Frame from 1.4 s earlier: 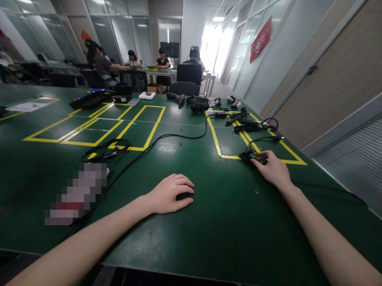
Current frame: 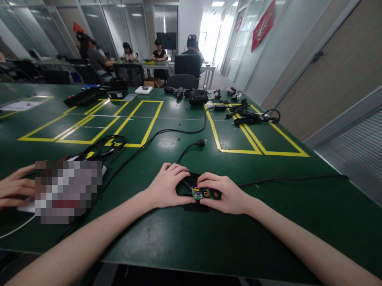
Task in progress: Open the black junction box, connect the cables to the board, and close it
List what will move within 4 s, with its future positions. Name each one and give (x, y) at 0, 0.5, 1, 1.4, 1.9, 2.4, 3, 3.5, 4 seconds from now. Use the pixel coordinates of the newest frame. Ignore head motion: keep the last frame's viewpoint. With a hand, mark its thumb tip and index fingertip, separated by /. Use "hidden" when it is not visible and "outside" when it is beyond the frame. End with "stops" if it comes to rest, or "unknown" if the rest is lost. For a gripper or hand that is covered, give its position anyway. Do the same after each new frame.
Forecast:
black junction box base: (196, 206) (196, 206) (196, 206) (196, 206) (196, 206) (196, 206) (196, 185) stops
black junction box lid: (192, 180) (199, 166) stops
circuit board with black power cables: (202, 193) (199, 187) (197, 187) (196, 180) (196, 177) (197, 183) stops
left hand: (195, 202)/(192, 180) (196, 200)/(194, 174) (187, 183)/(190, 179) (186, 179)/(191, 175) (184, 175)/(188, 173) (183, 180)/(186, 180) (182, 181)/(185, 180) (184, 180)/(187, 180) (185, 180)/(188, 180)
right hand: (199, 201)/(196, 193) (197, 194)/(192, 180) (202, 195)/(197, 182) (200, 185)/(197, 177) (213, 179)/(211, 179) (215, 182)/(219, 185) (212, 181)/(207, 181) (210, 182)/(206, 180) (207, 186)/(207, 184)

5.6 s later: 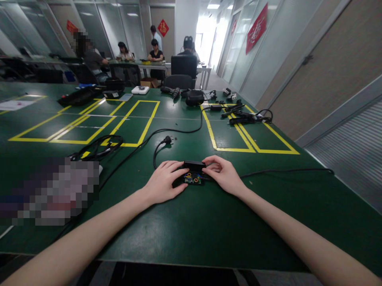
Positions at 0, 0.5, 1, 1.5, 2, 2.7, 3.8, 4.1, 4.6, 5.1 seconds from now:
black junction box lid: (193, 167) (194, 167) (194, 168) (193, 176) (194, 178) (194, 183) (187, 182) (188, 181) (190, 179) (192, 176)
left hand: (185, 183)/(190, 171) (185, 184)/(189, 172) (185, 184)/(188, 175) (185, 185)/(184, 179) (188, 187)/(190, 175) (193, 192)/(188, 185) (196, 190)/(192, 184) (193, 190)/(191, 183) (192, 187)/(187, 182) (191, 184)/(191, 174)
right hand: (201, 170)/(201, 164) (201, 171)/(201, 165) (202, 174)/(200, 169) (204, 175)/(197, 170) (200, 187)/(192, 176) (195, 191)/(189, 183) (204, 186)/(193, 179) (201, 187)/(190, 179) (198, 188)/(188, 176) (201, 187)/(187, 177)

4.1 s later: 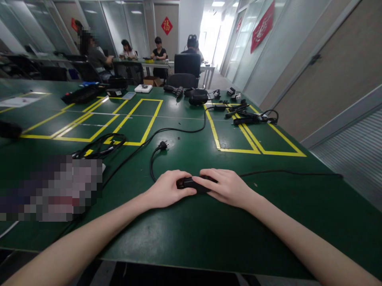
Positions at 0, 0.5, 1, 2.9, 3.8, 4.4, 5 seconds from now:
black junction box base: (191, 185) (193, 183) (196, 181) hidden (271, 150) (271, 150) (275, 152)
circuit board with black power cables: (191, 184) (193, 182) (195, 179) hidden (276, 147) (271, 148) (288, 146)
left hand: (196, 191)/(194, 183) (194, 188)/(190, 182) (194, 185)/(194, 174) (189, 189)/(193, 185) stops

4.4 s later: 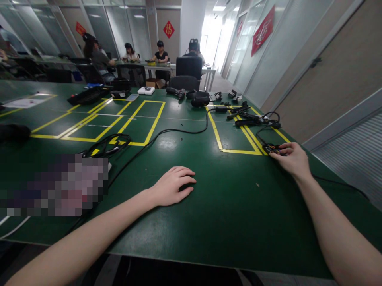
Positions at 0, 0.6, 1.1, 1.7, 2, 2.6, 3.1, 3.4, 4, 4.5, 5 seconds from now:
black junction box base: (270, 151) (278, 153) (257, 151) (205, 205) (206, 200) (206, 200) (206, 200) (206, 200) (201, 186) stops
circuit board with black power cables: (274, 149) (291, 147) (263, 149) (199, 197) (200, 188) (198, 184) (197, 180) (199, 181) (196, 185) stops
left hand: (193, 188)/(197, 185) (194, 189)/(198, 186) (194, 189)/(198, 185) (200, 211)/(203, 186) (198, 204)/(205, 172) (190, 181)/(192, 179) (189, 176)/(191, 174) (193, 188)/(190, 180) (190, 192)/(186, 182) (185, 180)/(187, 183) (186, 179)/(185, 185)
right hand: (270, 153)/(279, 149) (282, 148)/(289, 144) (252, 154)/(256, 153) (203, 205)/(195, 196) (203, 194)/(198, 184) (201, 189)/(200, 180) (211, 180)/(209, 175) (217, 183)/(215, 184) (209, 186)/(206, 185) (209, 183)/(204, 184) (207, 188)/(206, 186)

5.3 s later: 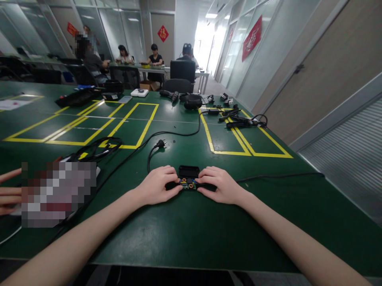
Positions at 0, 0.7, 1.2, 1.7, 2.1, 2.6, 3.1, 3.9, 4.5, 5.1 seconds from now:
black junction box base: (188, 187) (190, 189) (190, 190) (191, 190) (191, 190) (189, 189) (190, 190) (191, 190) (193, 189) (230, 145)
black junction box lid: (189, 171) (193, 174) (191, 176) (192, 181) (190, 187) (189, 186) (189, 187) (191, 187) (193, 186) (233, 142)
circuit board with black power cables: (188, 184) (189, 187) (189, 189) (190, 189) (190, 189) (188, 189) (189, 189) (190, 189) (193, 189) (233, 144)
left hand: (181, 186)/(177, 188) (182, 193)/(188, 181) (182, 194)/(188, 184) (183, 192)/(178, 190) (183, 194)/(188, 184) (185, 192)/(183, 187) (181, 192)/(179, 191) (190, 196)/(187, 185) (190, 194)/(189, 185) (182, 182)/(192, 170)
right hand: (198, 187)/(196, 185) (200, 178)/(192, 171) (197, 180)/(192, 177) (198, 188)/(191, 176) (195, 196)/(184, 187) (192, 195)/(183, 183) (190, 193)/(190, 186) (190, 195)/(192, 189) (194, 200)/(190, 186) (235, 147)/(240, 151)

